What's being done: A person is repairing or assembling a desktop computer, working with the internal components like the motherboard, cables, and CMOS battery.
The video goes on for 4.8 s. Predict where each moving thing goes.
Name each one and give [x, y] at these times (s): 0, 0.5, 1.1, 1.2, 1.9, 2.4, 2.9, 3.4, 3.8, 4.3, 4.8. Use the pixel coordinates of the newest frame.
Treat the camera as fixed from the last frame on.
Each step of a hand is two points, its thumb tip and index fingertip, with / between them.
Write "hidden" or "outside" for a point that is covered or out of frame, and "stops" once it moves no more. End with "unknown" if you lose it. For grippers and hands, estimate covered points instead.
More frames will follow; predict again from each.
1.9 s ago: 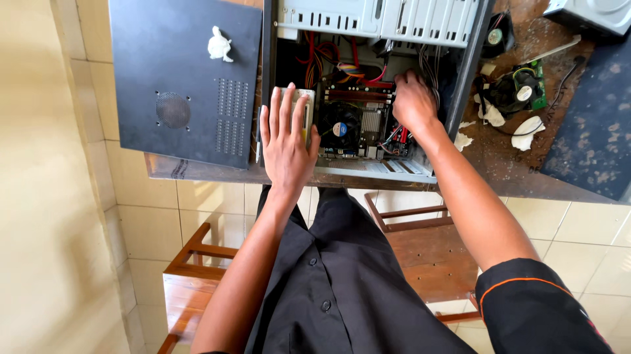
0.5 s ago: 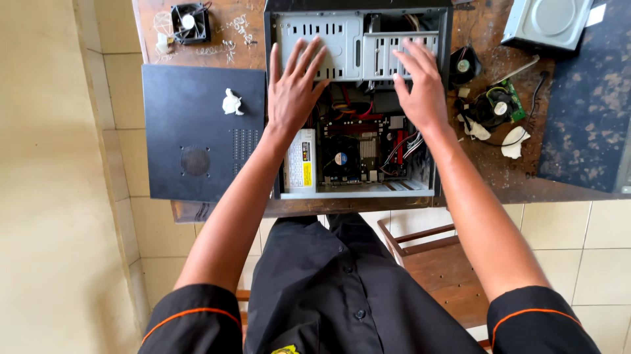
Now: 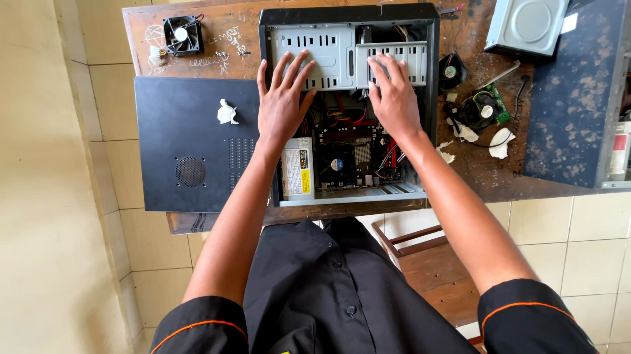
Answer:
black-handled screwdriver: hidden [443, 180] [443, 180] [443, 180] [450, 170] [450, 167] stops
bundle of multicolored power cables: [333, 108] [333, 108] [333, 108] [333, 108] [333, 108] [333, 108] [333, 108] [333, 108] [333, 108] [307, 102] [315, 109]
left hand: [318, 88]/[314, 61] [319, 88]/[315, 62] [316, 88]/[316, 66] [318, 83]/[317, 63] [309, 213]/[315, 203] [315, 210]/[318, 199] [280, 175]/[264, 156] [278, 173]/[265, 155] [280, 174]/[267, 154] [275, 163]/[269, 160] [274, 162]/[268, 156]
right hand: [374, 81]/[372, 58] [375, 103]/[368, 79] [481, 185]/[479, 180] [478, 202]/[476, 193] [443, 182]/[453, 180] [460, 161]/[463, 148] [424, 155]/[426, 119] [423, 147]/[422, 117] [390, 151]/[380, 145] [318, 93]/[307, 87] [330, 112]/[324, 116]

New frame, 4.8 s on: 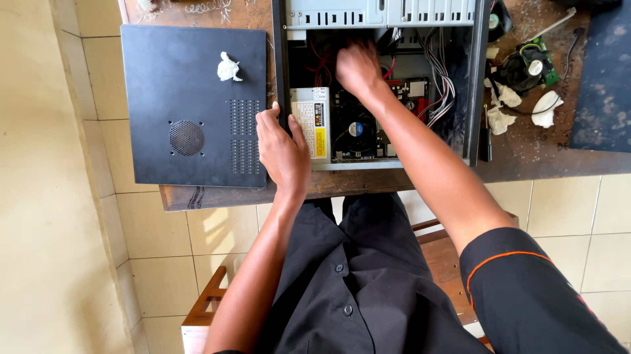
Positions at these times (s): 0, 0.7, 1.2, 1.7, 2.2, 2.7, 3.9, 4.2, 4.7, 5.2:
bundle of multicolored power cables: [333, 64] [328, 59] [320, 59] [320, 50] [347, 43] [348, 42] [340, 54] [340, 55] [361, 53] [362, 45]
left hand: [287, 116]/[279, 110] [288, 117]/[280, 109] [290, 115]/[283, 110] [287, 110]/[281, 105] [295, 88]/[291, 69] [366, 65]/[362, 46] [346, 70]/[354, 74] [346, 74]/[355, 80] [403, 57]/[395, 67] [397, 54]/[392, 64]
right hand: [350, 68]/[343, 73] [330, 45]/[332, 77] [300, 66]/[309, 65] [324, 62]/[322, 64] [437, 117]/[423, 114] [419, 124]/[411, 126] [429, 127]/[422, 132] [430, 128]/[423, 133] [425, 133]/[424, 137] [417, 133]/[416, 137]

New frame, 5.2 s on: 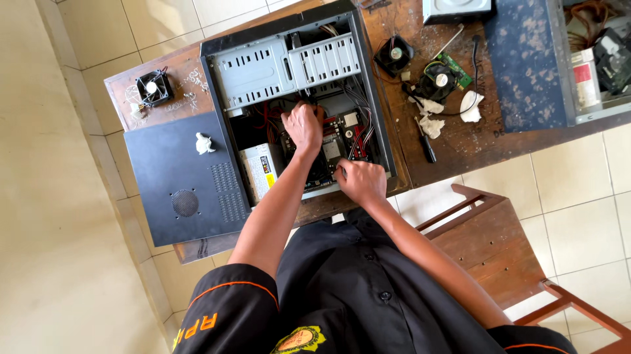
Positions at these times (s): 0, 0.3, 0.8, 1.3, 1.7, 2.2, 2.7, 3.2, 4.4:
left hand: [317, 110]/[317, 116] [315, 109]/[316, 115] [296, 114]/[294, 113] [283, 111]/[282, 108] [285, 106]/[285, 102] [290, 113]/[290, 109] [285, 116]/[285, 113] [284, 109]/[283, 105] [270, 124]/[278, 120]

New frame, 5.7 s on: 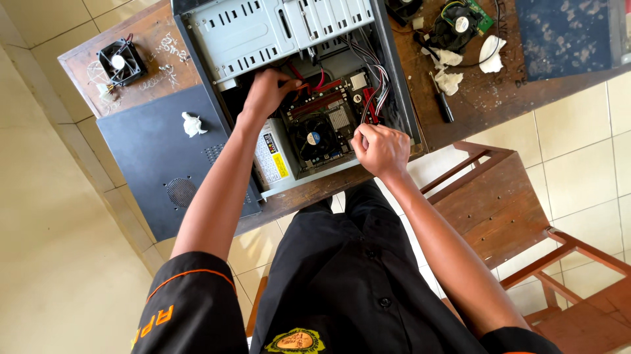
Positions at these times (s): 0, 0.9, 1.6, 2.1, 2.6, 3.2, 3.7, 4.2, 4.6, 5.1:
bundle of multicolored power cables: [291, 88] [292, 84] [290, 86] [290, 85] [291, 81] [280, 84] [279, 86] [278, 82] [277, 81] [284, 81]
left hand: [303, 83]/[298, 86] [296, 76]/[291, 76] [290, 84]/[296, 82] [290, 85]/[295, 83] [299, 79]/[304, 75] [315, 84]/[318, 82] [310, 85]/[317, 92] [305, 84]/[316, 90] [307, 86]/[318, 89] [304, 76]/[307, 73]

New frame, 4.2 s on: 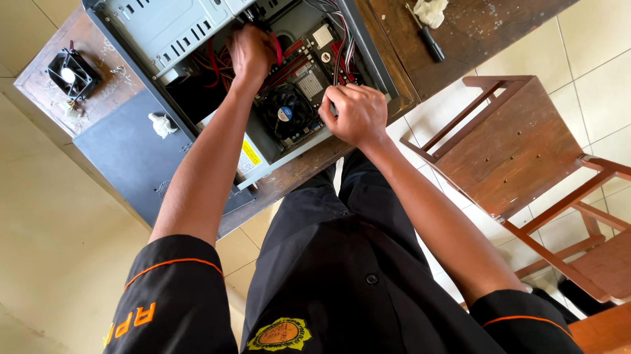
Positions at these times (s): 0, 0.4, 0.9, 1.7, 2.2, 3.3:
bundle of multicolored power cables: [234, 57] [232, 57] [241, 55] [231, 68] [237, 66] [217, 80]
left hand: [265, 53]/[278, 57] [268, 54]/[279, 55] [261, 44]/[264, 39] [232, 47]/[222, 35] [259, 64]/[254, 58] [251, 118]/[255, 110]
right hand: [327, 95]/[333, 106] [327, 96]/[332, 106] [328, 94]/[333, 104] [328, 96]/[334, 107] [328, 96]/[330, 108] [362, 86]/[343, 98]

